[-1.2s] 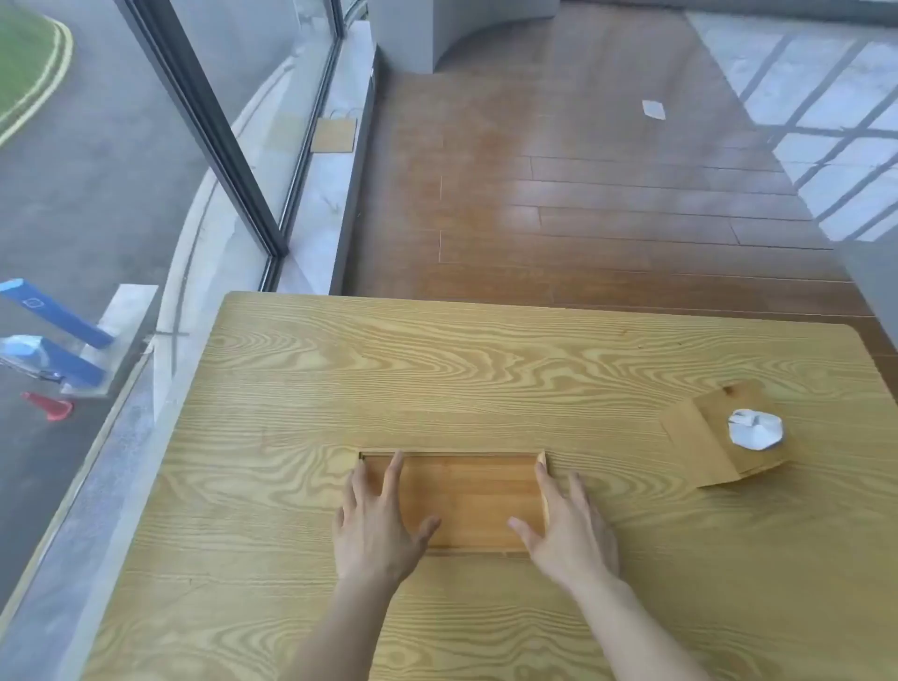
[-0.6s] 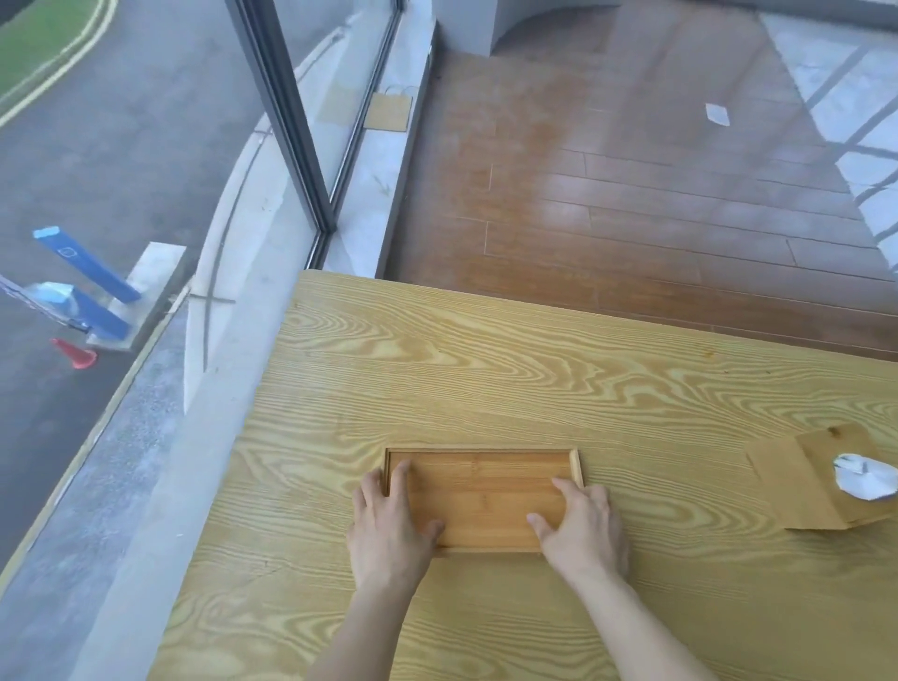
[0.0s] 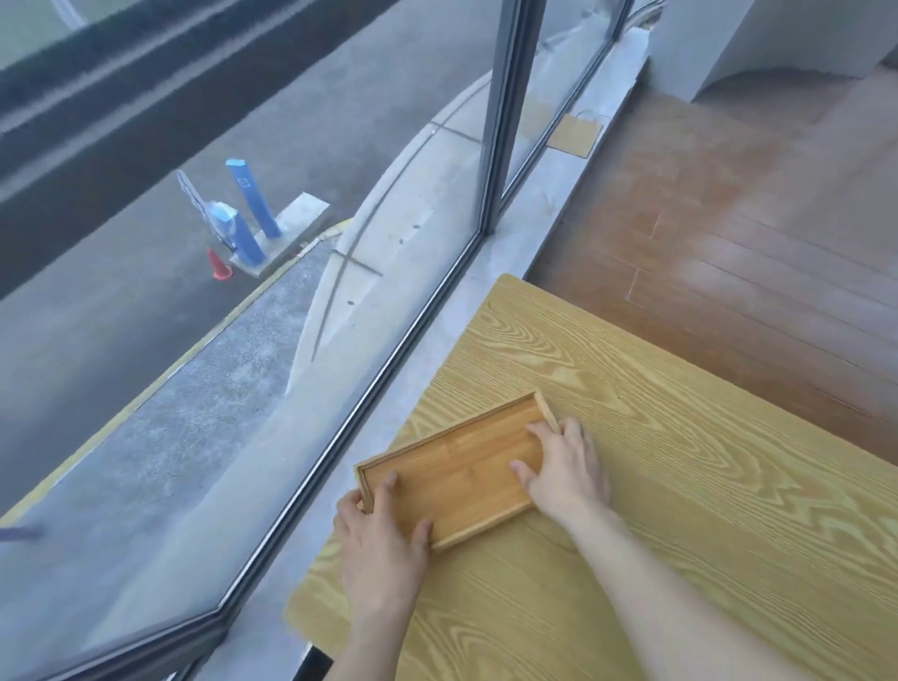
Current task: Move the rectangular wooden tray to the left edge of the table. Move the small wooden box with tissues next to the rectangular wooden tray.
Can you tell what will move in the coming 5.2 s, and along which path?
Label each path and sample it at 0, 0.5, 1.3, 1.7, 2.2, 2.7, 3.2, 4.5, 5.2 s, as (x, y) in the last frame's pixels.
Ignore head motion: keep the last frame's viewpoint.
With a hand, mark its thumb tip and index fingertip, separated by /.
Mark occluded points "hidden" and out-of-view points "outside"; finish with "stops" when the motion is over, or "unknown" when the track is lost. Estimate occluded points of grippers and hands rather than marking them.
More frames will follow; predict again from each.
rectangular wooden tray: (460, 472) (423, 477) (437, 452) (436, 453) (453, 442) stops
small wooden tissue box: outside outside outside outside outside outside outside outside (651, 376)
left hand: (431, 522)/(394, 474) (421, 541)/(377, 501) (468, 518)/(430, 462) (472, 505)/(438, 454) (634, 481)/(601, 399) outside outside outside (636, 396)/(616, 352)
right hand: (513, 459)/(532, 421) (457, 454)/(471, 394) (471, 480)/(472, 427) (476, 475)/(494, 416) (664, 502)/(712, 440) outside outside outside (689, 408)/(699, 393)

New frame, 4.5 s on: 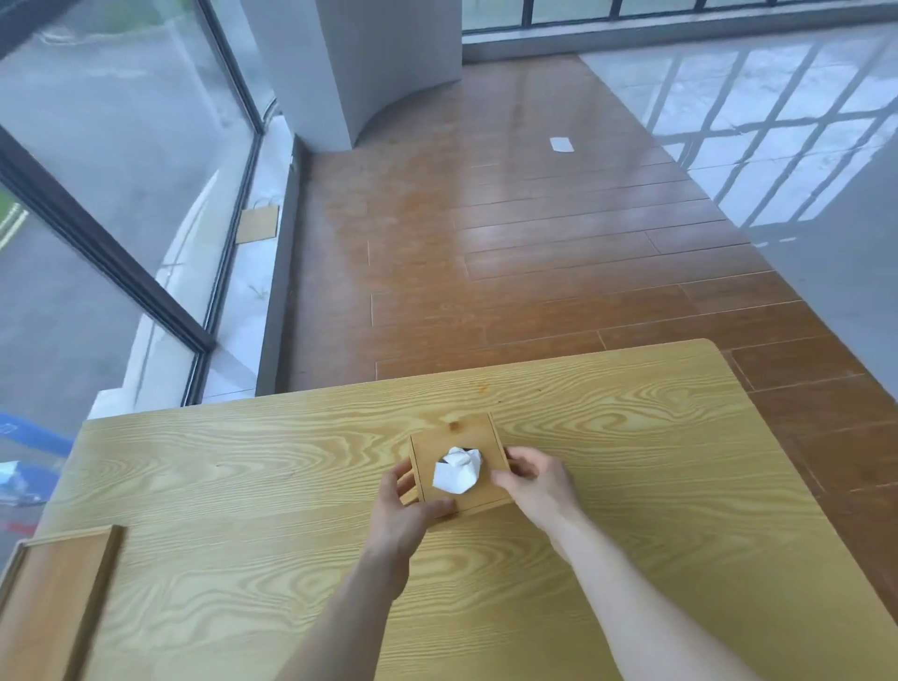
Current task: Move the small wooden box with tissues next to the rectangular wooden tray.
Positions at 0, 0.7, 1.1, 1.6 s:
small wooden tissue box: (459, 468) (147, 458) (79, 465) (79, 448)
left hand: (453, 507)/(419, 460) (97, 497)/(87, 465) (19, 497)/(13, 467) (19, 471)/(16, 444)
right hand: (490, 476)/(493, 459) (163, 470)/(188, 446) (109, 481)/(115, 460) (102, 460)/(122, 439)

